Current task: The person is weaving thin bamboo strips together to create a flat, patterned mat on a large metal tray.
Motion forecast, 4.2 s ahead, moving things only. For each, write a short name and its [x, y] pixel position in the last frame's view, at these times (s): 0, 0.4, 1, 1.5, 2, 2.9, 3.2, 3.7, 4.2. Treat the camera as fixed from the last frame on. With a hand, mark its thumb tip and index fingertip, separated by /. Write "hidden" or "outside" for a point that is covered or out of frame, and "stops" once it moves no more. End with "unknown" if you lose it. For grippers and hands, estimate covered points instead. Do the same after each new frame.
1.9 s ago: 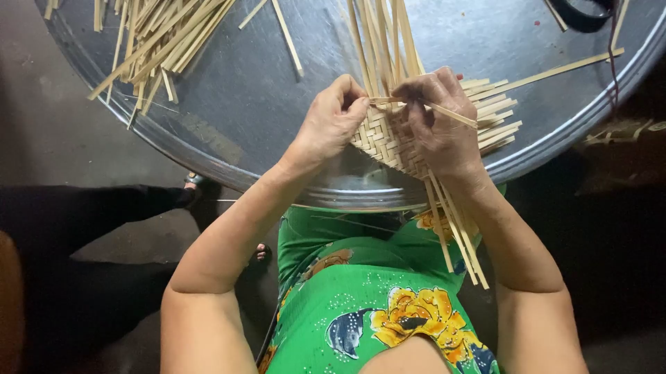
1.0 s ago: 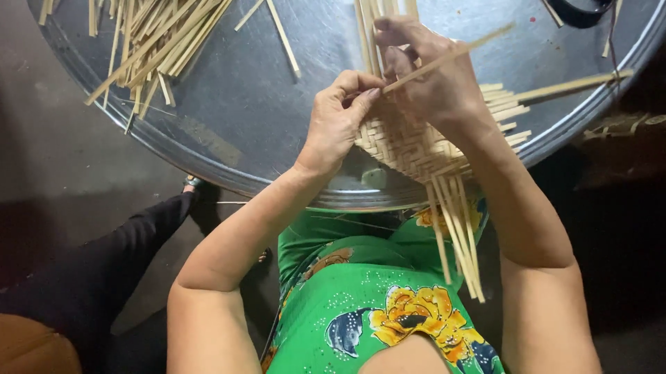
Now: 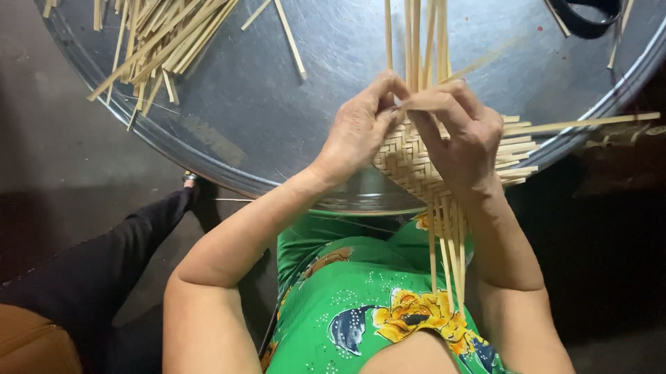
woven bamboo mat with loose strip ends: [420, 156] [427, 156] [421, 154] [425, 153] [426, 150] [424, 152] [426, 150] [426, 147] [436, 147]
left hand: [398, 114]/[411, 102] [394, 138]/[388, 112] [392, 135]/[397, 115] [395, 131]/[393, 109] [416, 105]/[405, 96] [406, 106]/[415, 88] [400, 104]/[398, 78] [419, 112]/[417, 104] [429, 103]/[432, 98]
right hand: [410, 103]/[407, 105] [429, 95]/[427, 97] [429, 112]/[426, 122] [435, 91]/[424, 93] [422, 92]/[425, 87] [415, 104]/[424, 103] [437, 97]/[445, 87] [432, 135]/[436, 121] [437, 56]/[429, 33]

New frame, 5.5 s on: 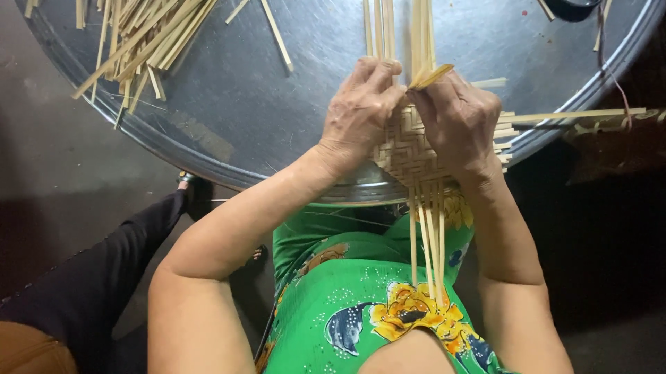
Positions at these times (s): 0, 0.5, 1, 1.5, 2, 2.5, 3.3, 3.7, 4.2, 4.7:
woven bamboo mat with loose strip ends: [412, 139] [414, 142] [414, 143] [418, 136] [412, 130] [405, 132] [400, 134] [401, 131] stops
left hand: [396, 99]/[395, 86] [408, 127]/[397, 89] [394, 117]/[399, 93] [433, 106]/[430, 97] [425, 89]/[429, 81] [405, 86]/[405, 91] [419, 96]/[409, 99] [394, 119]/[399, 111] [397, 133]/[404, 98] [392, 132]/[407, 93]
right hand: [409, 83]/[423, 83] [423, 89]/[427, 85] [423, 92]/[428, 104] [463, 84]/[453, 88] [425, 74]/[432, 72] [421, 87]/[430, 79] [434, 97]/[431, 91] [431, 75]/[426, 75] [419, 68]/[415, 68] [420, 82]/[428, 81]

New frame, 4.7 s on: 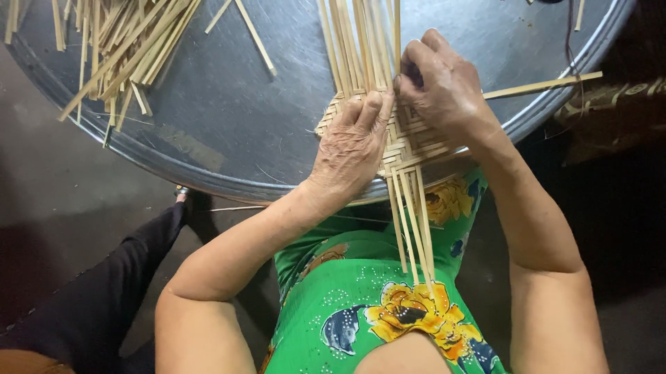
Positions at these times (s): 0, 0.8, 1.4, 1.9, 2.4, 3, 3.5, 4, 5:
woven bamboo mat with loose strip ends: [391, 127] [389, 125] [393, 128] [397, 122] [374, 112] [373, 110] [367, 112] [362, 131] [362, 141]
left hand: [378, 128]/[389, 88] [362, 113]/[371, 83] [363, 99]/[316, 39] [363, 89]/[350, 63] [359, 62]/[360, 59] [362, 61]/[366, 50] [345, 62]/[328, 41] [318, 103]/[314, 95] [329, 121]/[329, 121]
right hand: [402, 76]/[409, 74] [384, 72]/[399, 73] [399, 56]/[391, 45] [385, 42]/[394, 49] [359, 44]/[368, 46] [364, 46]/[369, 49] [371, 21]/[372, 9] [312, 70]/[314, 61] [306, 95]/[332, 91]

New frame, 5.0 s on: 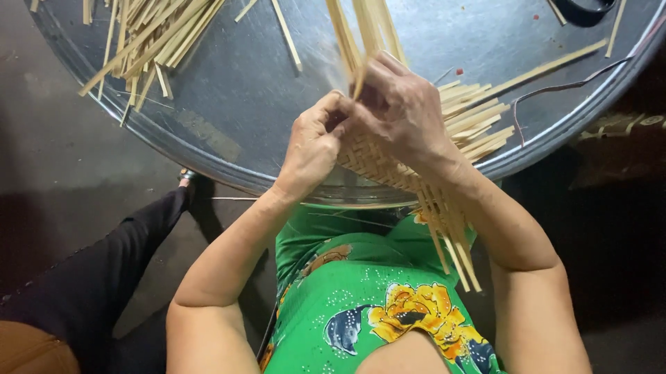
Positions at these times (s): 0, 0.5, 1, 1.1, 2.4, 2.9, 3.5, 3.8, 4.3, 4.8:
woven bamboo mat with loose strip ends: [387, 148] [390, 151] [387, 150] [387, 150] [403, 145] [403, 145] [412, 160] [411, 159] [419, 162] [407, 153]
left hand: [355, 124]/[356, 125] [359, 119]/[361, 122] [353, 108]/[357, 119] [354, 109]/[356, 118] [378, 107]/[373, 107] [378, 108]/[380, 109] [382, 117]/[387, 118] [399, 118]/[403, 118] [391, 92]/[379, 96] [377, 82]/[367, 74]
right hand: [338, 96]/[362, 95] [379, 113]/[375, 112] [377, 113]/[377, 113] [378, 112]/[377, 111] [397, 68]/[376, 32] [381, 64]/[385, 56] [390, 128]/[406, 118] [391, 109]/[394, 98] [424, 108]/[415, 120] [404, 122]/[401, 106]

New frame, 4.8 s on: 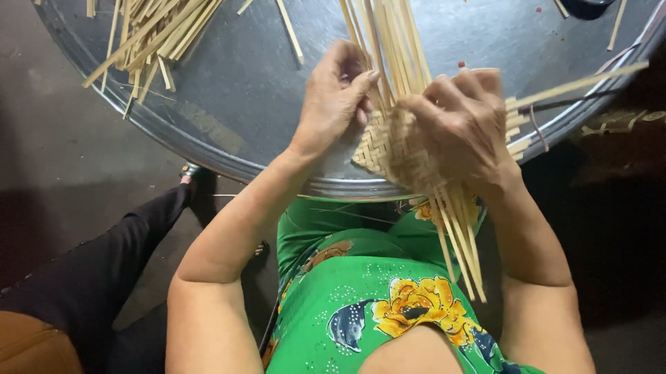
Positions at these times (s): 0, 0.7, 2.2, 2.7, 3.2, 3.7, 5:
woven bamboo mat with loose strip ends: [408, 145] [422, 143] [419, 142] [414, 142] [414, 147] [415, 147] [422, 148]
left hand: [378, 74]/[369, 66] [415, 103]/[419, 98] [400, 102]/[402, 99] [383, 90]/[390, 87] [400, 95]/[401, 85] [399, 131]/[385, 106] [412, 127]/[422, 101]
right hand: [405, 115]/[402, 98] [430, 55]/[407, 46] [391, 64]/[402, 70] [400, 87]/[405, 81] [394, 100]/[405, 92] [404, 106]/[417, 92] [451, 67]/[458, 79]

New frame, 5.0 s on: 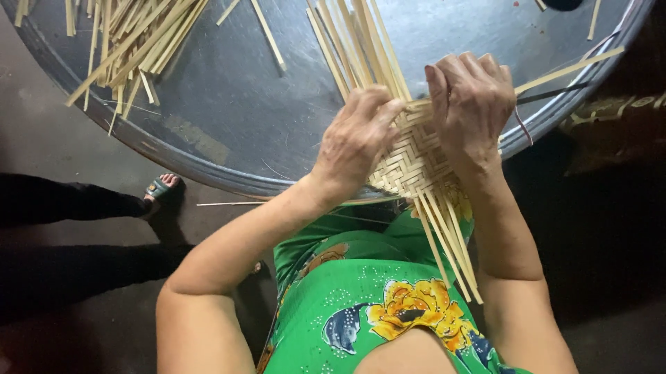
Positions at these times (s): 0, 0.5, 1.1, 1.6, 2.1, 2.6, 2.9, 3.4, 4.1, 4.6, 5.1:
woven bamboo mat with loose strip ends: [406, 148] [405, 142] [396, 138] [392, 138] [391, 137] [387, 136] [390, 140] [390, 142] [392, 140] [389, 141] [385, 121]
left hand: [395, 127]/[402, 101] [400, 97]/[417, 89] [382, 86]/[383, 77] [373, 86]/[379, 83] [358, 109]/[373, 86] [365, 96]/[365, 83] [365, 96]/[369, 97] [371, 98]/[372, 95] [379, 98]/[370, 94] [341, 142]/[304, 77] [345, 115]/[335, 99]
right hand: [428, 65]/[437, 77] [411, 59]/[408, 63] [376, 65]/[386, 64] [393, 80]/[400, 83] [395, 89]/[406, 76] [404, 84]/[411, 76] [409, 95]/[413, 91] [410, 98]/[411, 95] [407, 89]/[408, 78] [411, 101]/[415, 88] [427, 71]/[435, 71]

